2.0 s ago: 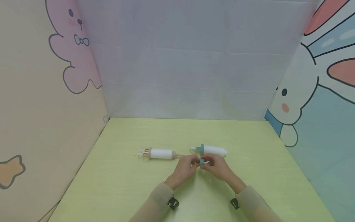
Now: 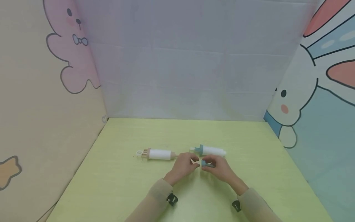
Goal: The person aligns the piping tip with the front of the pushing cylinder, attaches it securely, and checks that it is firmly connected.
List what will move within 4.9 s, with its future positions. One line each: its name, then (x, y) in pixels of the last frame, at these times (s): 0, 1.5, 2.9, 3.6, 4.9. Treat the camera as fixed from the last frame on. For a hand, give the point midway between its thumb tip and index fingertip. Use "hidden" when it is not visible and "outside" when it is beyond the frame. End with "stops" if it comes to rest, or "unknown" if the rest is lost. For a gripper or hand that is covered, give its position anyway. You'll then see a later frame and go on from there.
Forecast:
blue piping tip with collar: (206, 164) (212, 163) (217, 164) (217, 163) (215, 158)
white piping cylinder with blue plunger: (209, 150) (209, 150) (209, 150) (203, 148) (190, 155)
left hand: (198, 163) (208, 148) (210, 151) (203, 149) (190, 156)
right hand: (201, 164) (207, 163) (213, 163) (212, 162) (211, 159)

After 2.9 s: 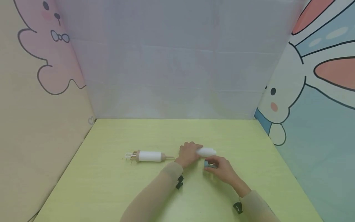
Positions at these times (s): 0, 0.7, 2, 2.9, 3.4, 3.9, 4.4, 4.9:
blue piping tip with collar: (209, 165) (208, 164) (206, 159) (203, 160) stops
white piping cylinder with blue plunger: (200, 151) (194, 149) (180, 157) (181, 160) stops
left hand: (201, 151) (194, 149) (181, 157) (182, 161) stops
right hand: (204, 164) (203, 163) (202, 160) (198, 160) (197, 162) (198, 161) (198, 161) (201, 156)

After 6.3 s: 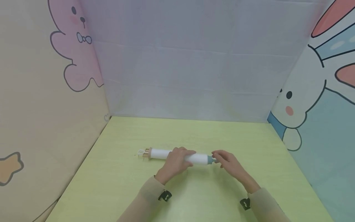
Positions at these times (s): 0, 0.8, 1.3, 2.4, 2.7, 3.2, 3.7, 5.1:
blue piping tip with collar: (212, 160) (213, 160) (214, 161) (226, 156) (229, 156) (229, 158) stops
white piping cylinder with blue plunger: (192, 158) (194, 158) (193, 159) (207, 154) (210, 155) (211, 157) stops
left hand: (193, 159) (195, 159) (195, 159) (207, 155) (209, 155) stops
right hand: (212, 155) (209, 160) (209, 161) (222, 155) (225, 155) (225, 157) stops

